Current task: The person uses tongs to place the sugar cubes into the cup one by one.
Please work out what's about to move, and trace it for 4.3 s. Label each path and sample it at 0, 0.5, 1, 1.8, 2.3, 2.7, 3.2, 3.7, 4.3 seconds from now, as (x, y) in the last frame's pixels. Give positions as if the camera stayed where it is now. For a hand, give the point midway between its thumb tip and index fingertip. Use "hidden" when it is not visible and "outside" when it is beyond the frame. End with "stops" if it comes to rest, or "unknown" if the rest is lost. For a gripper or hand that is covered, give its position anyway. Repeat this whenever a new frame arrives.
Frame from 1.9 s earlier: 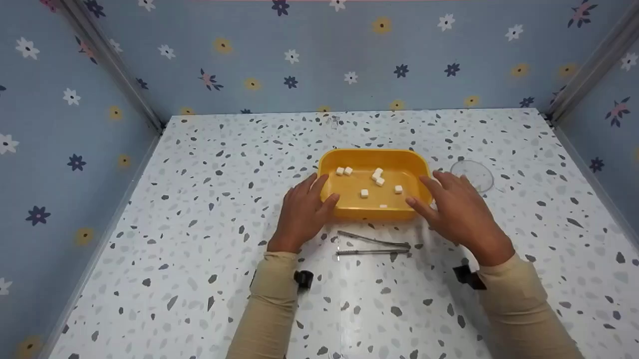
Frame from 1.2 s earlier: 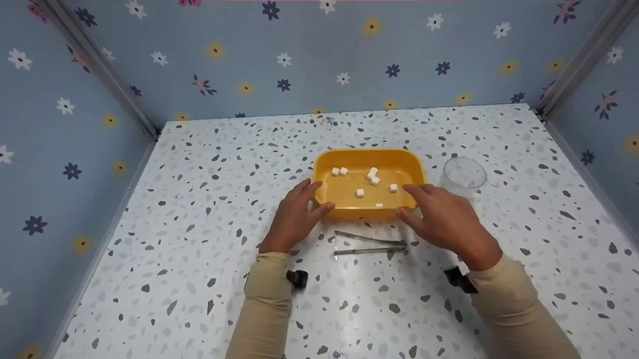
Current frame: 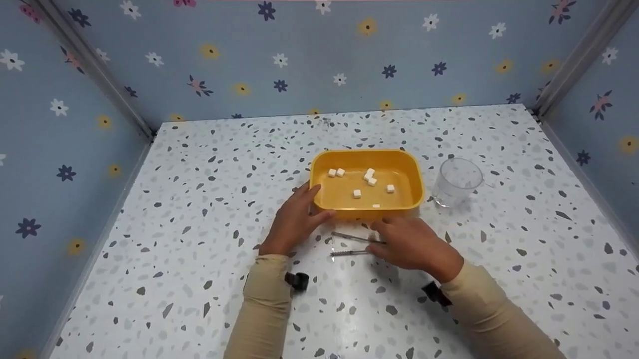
metal tongs: (365, 245) (366, 246) (367, 247) (367, 246) (376, 246) (383, 243) (383, 237) (383, 203) (386, 190)
right hand: (364, 238) (366, 247) (371, 249) (368, 243) (380, 245) (386, 246) (391, 239) (388, 211) (390, 198)

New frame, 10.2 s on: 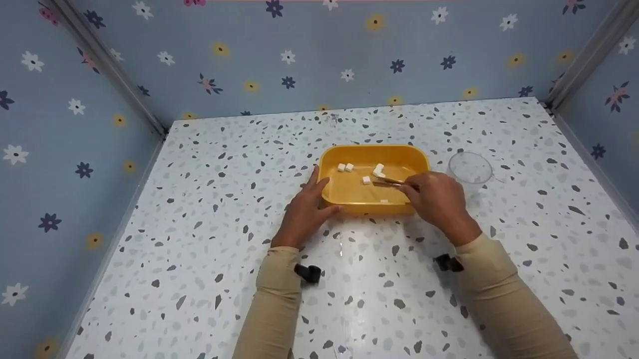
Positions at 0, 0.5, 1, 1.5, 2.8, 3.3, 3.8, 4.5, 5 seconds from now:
metal tongs: (399, 183) (406, 180) (412, 184) (414, 186) (415, 183) (418, 178) (426, 172) (461, 160) (477, 161)
white sugar cube: hidden (398, 185) (398, 185) (399, 182) (399, 178) (402, 172) (409, 164) (442, 152) (459, 154)
right hand: (394, 184) (401, 181) (409, 184) (410, 186) (413, 180) (416, 176) (427, 170) (465, 161) (481, 159)

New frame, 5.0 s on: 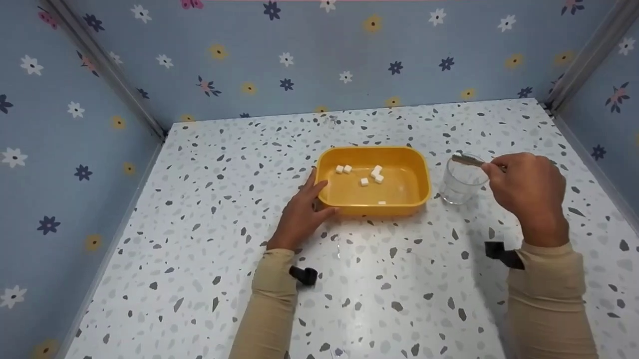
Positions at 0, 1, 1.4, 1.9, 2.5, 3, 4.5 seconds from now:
metal tongs: (474, 163) (472, 176) (471, 179) (470, 179) (470, 178) (469, 177) (465, 162)
white sugar cube: (456, 156) (457, 172) (457, 174) (457, 174) hidden hidden hidden
right hand: (478, 161) (475, 174) (473, 177) (474, 176) (470, 177) (469, 177) (469, 166)

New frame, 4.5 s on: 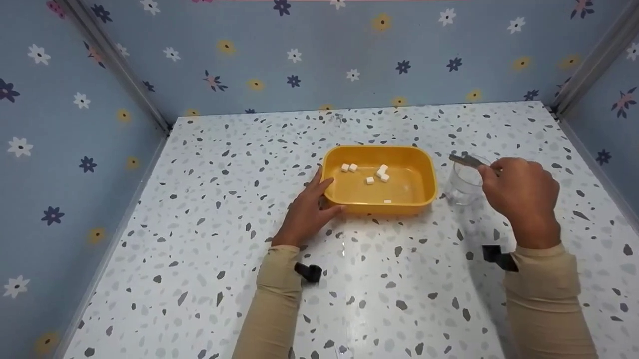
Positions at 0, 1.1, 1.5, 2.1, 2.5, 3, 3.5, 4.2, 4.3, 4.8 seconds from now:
metal tongs: (473, 163) (458, 164) (444, 166) (426, 174) (420, 177) (415, 178) (410, 180) (408, 184) stops
right hand: (477, 166) (461, 166) (447, 168) (429, 175) (421, 178) (415, 180) (411, 185) (407, 189) stops

